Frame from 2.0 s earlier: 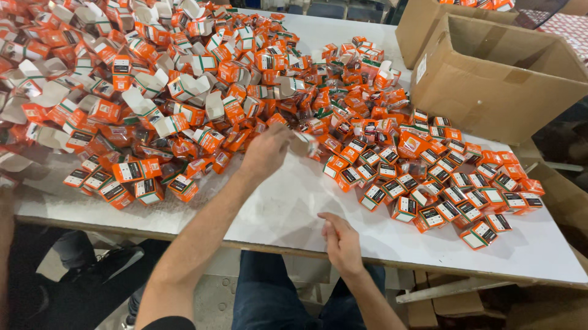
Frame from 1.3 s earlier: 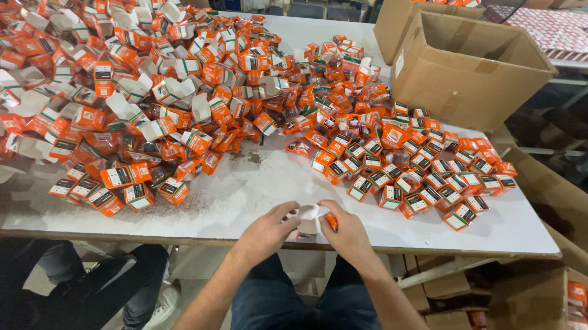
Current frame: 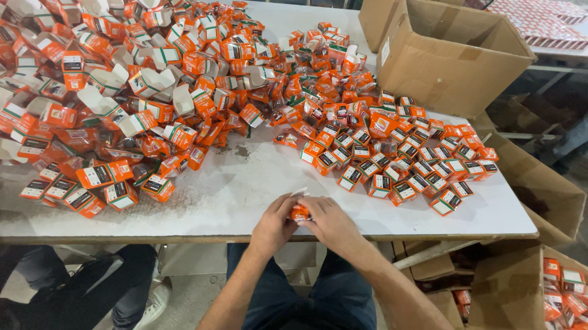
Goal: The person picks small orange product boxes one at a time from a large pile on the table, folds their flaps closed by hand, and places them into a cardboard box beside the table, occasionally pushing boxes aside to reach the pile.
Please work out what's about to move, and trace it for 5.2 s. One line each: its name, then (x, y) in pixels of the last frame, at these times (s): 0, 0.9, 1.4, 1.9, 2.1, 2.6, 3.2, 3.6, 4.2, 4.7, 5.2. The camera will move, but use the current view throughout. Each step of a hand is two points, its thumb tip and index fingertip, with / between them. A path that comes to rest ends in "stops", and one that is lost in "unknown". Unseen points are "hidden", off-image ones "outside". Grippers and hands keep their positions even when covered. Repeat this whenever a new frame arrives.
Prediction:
small orange product box: (251, 116) (251, 116) (251, 116) (251, 116) (251, 116) (251, 116) (251, 116) (252, 115) (268, 137) (303, 209) (303, 211)
orange plastic packet: (287, 140) (287, 140) (287, 140) (287, 140) (287, 140) (287, 140) (296, 161) (299, 195) (299, 203) (322, 206) (320, 209)
left hand: (298, 222)/(301, 193) (298, 218)/(290, 197) (298, 216)/(294, 206) (303, 222)/(296, 210) (302, 222)/(292, 208) (301, 223)/(305, 211) (301, 172)/(293, 171) (264, 130)/(268, 113) (274, 138)/(267, 130) (298, 226)/(292, 213) (299, 230)/(292, 210)
right hand: (303, 222)/(304, 203) (299, 218)/(302, 201) (306, 214)/(306, 194) (311, 216)/(307, 201) (308, 221)/(306, 205) (316, 221)/(311, 207) (330, 208)/(331, 193) (281, 204)/(291, 197) (301, 202)/(290, 189) (310, 198)/(313, 187) (315, 202)/(316, 198)

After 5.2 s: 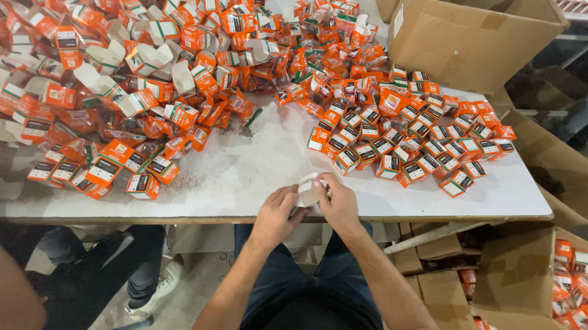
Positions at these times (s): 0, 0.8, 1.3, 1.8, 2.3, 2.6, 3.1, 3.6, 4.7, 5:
orange plastic packet: (326, 191) (311, 194) (314, 194) (316, 194) hidden hidden hidden hidden hidden hidden
left hand: (305, 211)/(298, 192) (308, 211)/(310, 181) (309, 211)/(297, 188) (310, 210)/(311, 192) (308, 209)/(310, 192) (309, 213)/(306, 197) (307, 212)/(304, 194) (306, 215)/(305, 208) (389, 111)/(399, 104) (370, 102)/(370, 94)
right hand: (320, 184)/(322, 179) (315, 199)/(319, 191) (313, 189)/(321, 179) (326, 191)/(332, 178) (324, 193)/(333, 173) (322, 206)/(315, 189) (317, 205)/(315, 192) (318, 212)/(312, 195) (348, 197)/(355, 185) (355, 202)/(358, 196)

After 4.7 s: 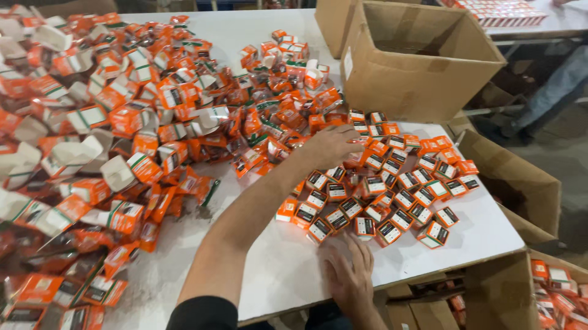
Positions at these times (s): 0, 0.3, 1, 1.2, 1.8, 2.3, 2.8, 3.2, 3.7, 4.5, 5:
bunch of closed orange boxes: (381, 188) (381, 188) (381, 188) (381, 188) (381, 188) (408, 170) (410, 164) (409, 162) (405, 160) (412, 165) (412, 165)
left hand: (354, 159)/(363, 151) (334, 147)/(332, 138) (366, 177)/(363, 171) (355, 176)/(362, 171) (302, 262)/(313, 204) (359, 210)/(359, 165) (336, 187)/(330, 148) (357, 133)/(351, 107) (325, 134)/(326, 117) (310, 239)/(303, 227) unknown
right hand: (328, 260)/(333, 248) (336, 263)/(338, 257) (327, 264)/(329, 257) (329, 263)/(331, 257) (375, 256)/(414, 229) (374, 216)/(404, 189) (374, 206)/(407, 183) (378, 207)/(413, 184) (378, 209)/(413, 185) (300, 260)/(310, 221) (297, 265)/(287, 248)

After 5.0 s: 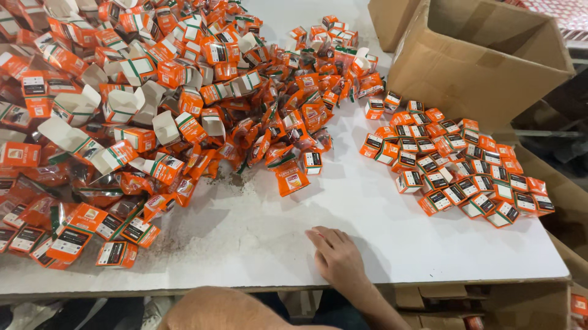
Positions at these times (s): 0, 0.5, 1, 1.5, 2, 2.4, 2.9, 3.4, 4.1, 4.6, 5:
small orange product box: (213, 124) (213, 124) (206, 117) (292, 216) (303, 248) (311, 241) (310, 247) (311, 246) (310, 238) (314, 247) (313, 248)
orange plastic packet: hidden hidden hidden (331, 228) (318, 227) (341, 239) (312, 250) (312, 244) hidden hidden hidden
small orange product box: (312, 163) (370, 143) hidden hidden hidden hidden hidden hidden hidden hidden hidden
right hand: (316, 249)/(309, 229) (348, 166)/(345, 157) (327, 219)/(319, 209) (313, 224)/(319, 224) (311, 225)/(315, 217) (332, 251)/(344, 223) (316, 263)/(315, 240) (317, 253)/(320, 238) (316, 249)/(313, 237) (316, 255)/(316, 242) (317, 254)/(317, 244)

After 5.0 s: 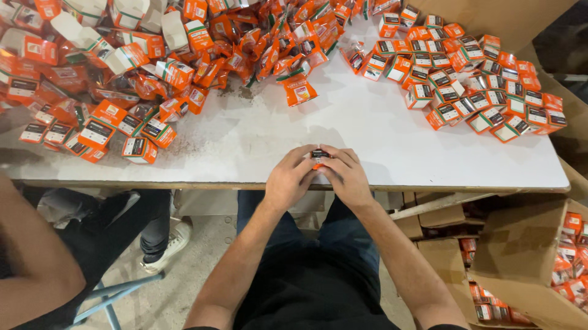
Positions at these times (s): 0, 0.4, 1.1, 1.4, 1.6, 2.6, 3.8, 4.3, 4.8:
small orange product box: (319, 159) (320, 160) (320, 165) (338, 142) hidden hidden hidden hidden hidden
small orange product box: (175, 73) (175, 73) (175, 73) (175, 73) (176, 74) (313, 159) (315, 156) (312, 156) (319, 151)
orange plastic packet: (299, 90) (299, 90) (299, 90) (299, 90) (299, 90) (343, 155) (339, 155) (316, 158) hidden
left hand: (315, 173)/(316, 160) (317, 173)/(316, 159) (317, 179)/(315, 171) (304, 183)/(304, 161) (214, 102)/(194, 75) (305, 179)/(318, 165) (320, 174)/(313, 143) (318, 173)/(311, 155) (313, 173)/(315, 155)
right hand: (323, 169)/(323, 160) (326, 164)/(327, 159) (327, 179)/(325, 168) (352, 150)/(354, 140) (314, 91)/(318, 75) (342, 151)/(340, 151) (336, 169)/(346, 153) (315, 168)/(316, 159) (322, 150)/(325, 144)

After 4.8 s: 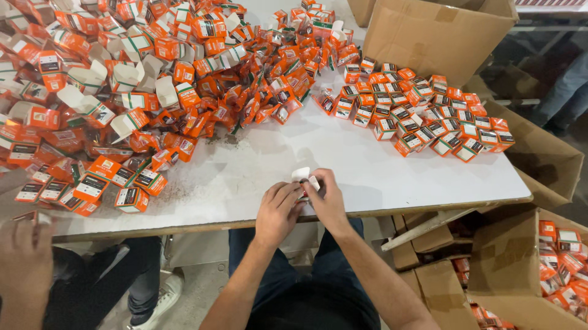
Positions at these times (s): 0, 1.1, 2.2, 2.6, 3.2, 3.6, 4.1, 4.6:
small orange product box: (304, 185) (302, 197) (306, 196) (308, 196) (307, 196) (310, 199) (314, 199) hidden
left hand: (301, 206)/(300, 189) (303, 208)/(294, 193) (300, 206)/(299, 192) (303, 208)/(296, 185) (298, 209)/(301, 202) (302, 210)/(300, 201) (303, 210)/(298, 198) (211, 122)/(202, 109)
right hand: (308, 184)/(310, 179) (308, 203)/(304, 190) (310, 205)/(307, 192) (310, 203)/(303, 197) (310, 202)/(301, 195) (314, 206)/(307, 200) (315, 208)/(310, 206) (347, 186)/(345, 179)

